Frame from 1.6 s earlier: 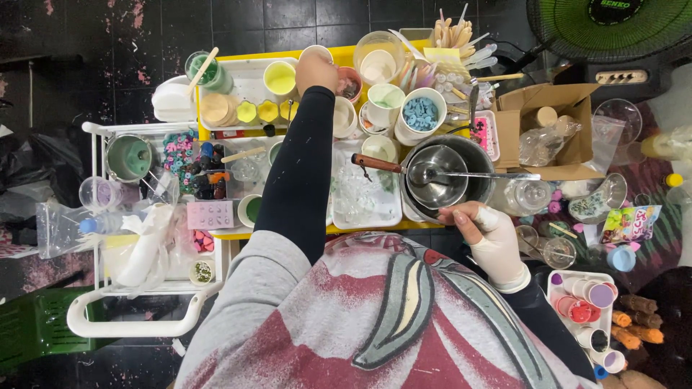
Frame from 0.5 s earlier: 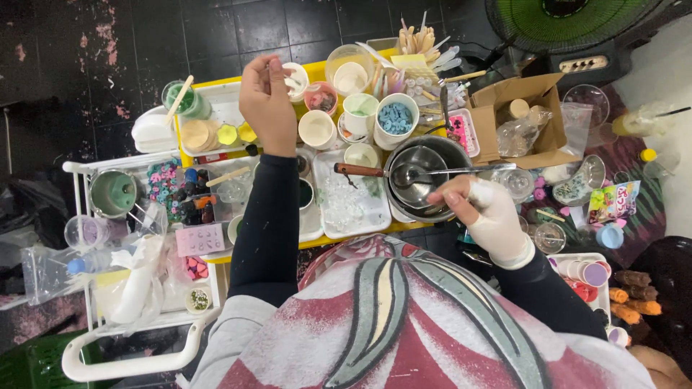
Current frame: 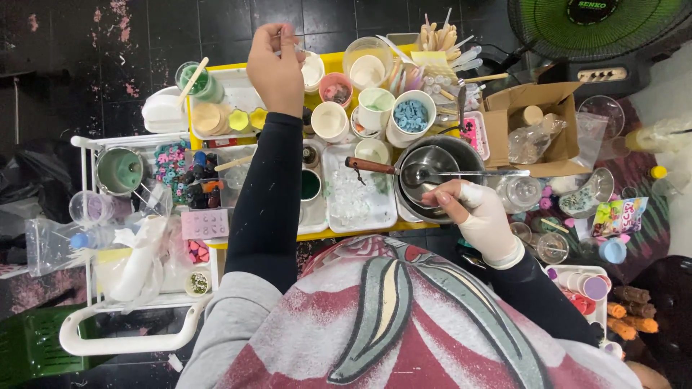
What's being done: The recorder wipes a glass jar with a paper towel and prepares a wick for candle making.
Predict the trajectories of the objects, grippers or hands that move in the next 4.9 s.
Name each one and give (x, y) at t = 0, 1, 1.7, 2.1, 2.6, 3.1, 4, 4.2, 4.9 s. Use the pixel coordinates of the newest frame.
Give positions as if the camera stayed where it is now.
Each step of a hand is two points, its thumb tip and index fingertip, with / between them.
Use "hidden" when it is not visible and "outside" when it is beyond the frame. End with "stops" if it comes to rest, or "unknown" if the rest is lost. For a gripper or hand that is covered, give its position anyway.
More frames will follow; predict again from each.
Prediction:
white candle wick: (296, 45) (372, 178) (399, 175) (371, 222) (383, 233) (381, 237) (409, 248) (400, 246) (374, 241)
left hand: (286, 27)/(287, 29) (343, 167)/(344, 157) (381, 206)/(373, 163) (382, 203)/(357, 155) (373, 202)/(376, 166) (386, 220)/(386, 211) (301, 60)/(305, 51) (298, 49)/(295, 37) (352, 243)/(365, 228)
right hand: (439, 198)/(429, 201) (391, 189)/(375, 189) (398, 192)/(397, 174) (399, 190)/(381, 195) (378, 219)/(377, 216) (376, 224)/(376, 217) (400, 230)/(406, 230) (397, 231)/(405, 230) (361, 243)/(360, 240)

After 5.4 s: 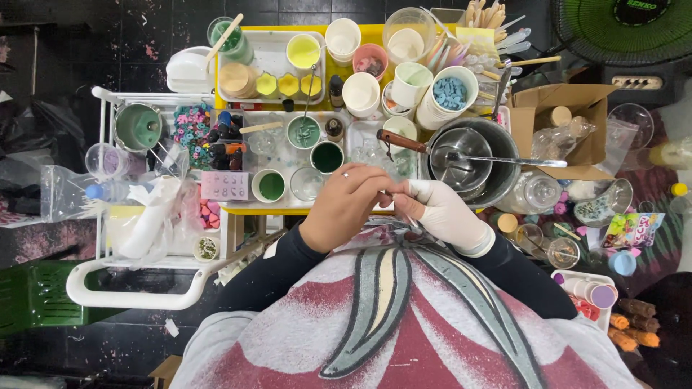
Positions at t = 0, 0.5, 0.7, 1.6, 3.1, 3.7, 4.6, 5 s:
white candle wick: (407, 216) (419, 195) (432, 185) (429, 183) hidden hidden (426, 202) (423, 192)
left hand: (380, 198)/(390, 185) (379, 182)/(387, 175) (379, 177)/(382, 171) (373, 182)/(380, 176) (338, 206)/(345, 190) (377, 204)/(389, 187) (401, 200)/(406, 198) (391, 206)/(402, 199)
right hand: (397, 199)/(392, 208) (410, 223)/(413, 219) (425, 203)/(432, 199) (430, 198)/(444, 193) (414, 193)/(416, 189) (435, 196)/(439, 193) (480, 185)/(485, 187) (517, 71)/(530, 58)

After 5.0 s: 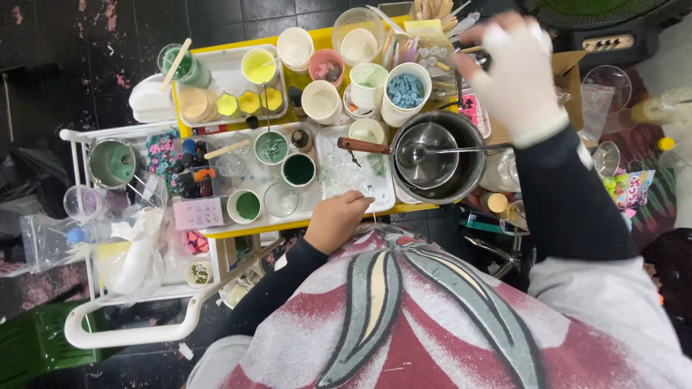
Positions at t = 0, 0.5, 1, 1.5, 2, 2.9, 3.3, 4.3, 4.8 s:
white sheet of adhesive dots: hidden hidden hidden hidden hidden (384, 175) (360, 179) (355, 184) (355, 182)
left hand: (362, 211)/(372, 203) (363, 217)/(368, 209) (367, 218)/(371, 210) (368, 219)/(371, 211) (362, 219)/(366, 208) (338, 171)/(337, 138) (367, 197)/(353, 150) (362, 201)/(352, 162) (360, 196)/(347, 167)
right hand: (459, 62)/(469, 47) (440, 34)/(456, 15) (440, 19)/(460, 20) (413, 30)/(404, 10) (400, 20)/(410, 16) (428, 146)/(425, 148) (398, 196)/(406, 174) (391, 204)/(389, 198) (410, 225)/(420, 212)

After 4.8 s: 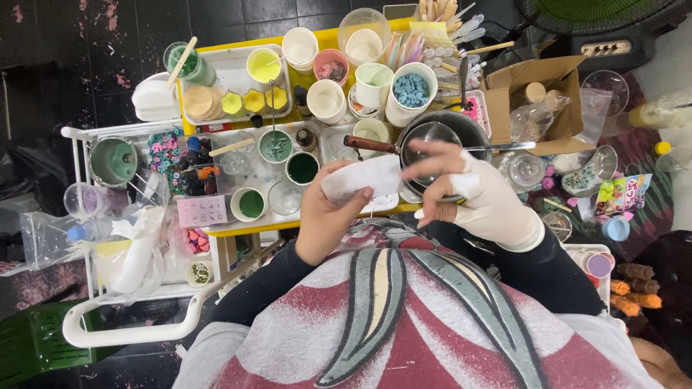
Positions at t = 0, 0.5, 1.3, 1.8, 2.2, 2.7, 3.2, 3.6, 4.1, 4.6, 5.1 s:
clear glass jar: (284, 198) (284, 198) (284, 198) (284, 198) (284, 198) (285, 201) (278, 218) (302, 218) (358, 210) (378, 207) (382, 212)
white sheet of adhesive dots: (362, 179) (427, 44) (403, 12) hidden hidden hidden hidden hidden hidden hidden hidden
small white adhesive dot: (418, 214) hidden hidden hidden hidden (363, 222) (369, 220) (383, 213) (405, 213) (381, 212) hidden
left hand: (368, 193)/(355, 164) (353, 187)/(345, 157) (327, 194)/(321, 171) (327, 192)/(326, 174) (289, 192)/(279, 179) (305, 214)/(270, 184) (298, 222)/(258, 200) (272, 223)/(290, 179) (338, 210)/(347, 194) (344, 173)/(378, 175) (348, 158)/(398, 184)
right hand: (419, 220)/(429, 207) (455, 91)/(454, 92) (417, 0)/outside (401, 9)/(406, 4) (401, 94)/(416, 90) (372, 227)/(370, 219) (377, 223)/(379, 214) (391, 219)/(393, 211) (408, 211)/(412, 208) (394, 218)/(395, 207) (391, 213)/(395, 200)

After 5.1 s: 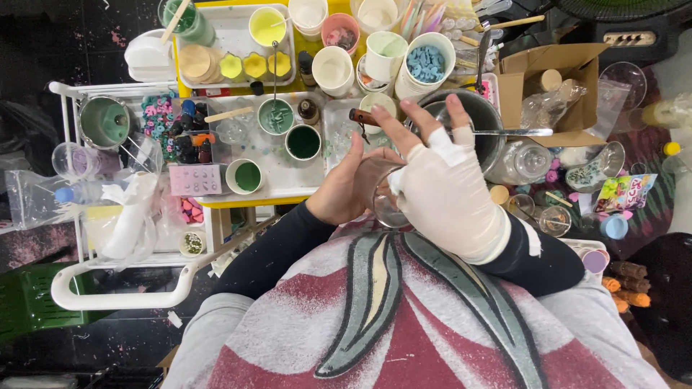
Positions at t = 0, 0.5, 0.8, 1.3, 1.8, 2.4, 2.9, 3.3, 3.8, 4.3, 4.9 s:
clear glass jar: (384, 191) (375, 177) (379, 176) (375, 179) (379, 179) (376, 185) (376, 187) (375, 186) (372, 184) (352, 190) (365, 185)
left hand: (351, 131)/(403, 162) (330, 128)/(381, 151) (326, 132)/(380, 147) (321, 145)/(373, 153) (330, 139)/(376, 153) (332, 143)/(382, 158) (334, 147)/(381, 162) (334, 147)/(380, 162) (333, 143)/(377, 160) (326, 134)/(365, 164) (343, 141)/(375, 160)
right hand: (394, 192)/(400, 179) (397, 187)/(395, 177) (385, 192)/(373, 181) (370, 193)/(358, 179) (384, 192)/(361, 182) (379, 203)/(350, 186) (379, 202)/(351, 184) (383, 200)/(352, 178) (372, 200)/(349, 180) (376, 236)/(366, 219) (372, 215)/(344, 187)

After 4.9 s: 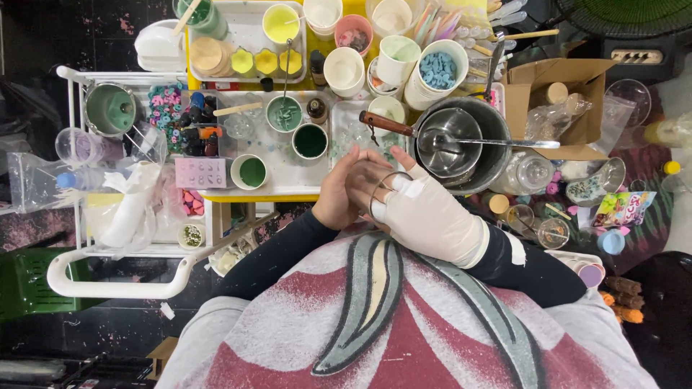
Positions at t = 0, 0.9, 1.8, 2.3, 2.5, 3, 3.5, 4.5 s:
left hand: (353, 144)/(384, 165) (353, 148)/(378, 165) (348, 147)/(374, 163) (345, 146)/(373, 162) (346, 145)/(373, 160) (346, 143)/(375, 161) (350, 145)/(378, 161) (339, 141)/(370, 158)
right hand: (378, 219)/(353, 189) (368, 219)/(349, 188) (358, 218)/(352, 193) (354, 223)/(351, 189) stops

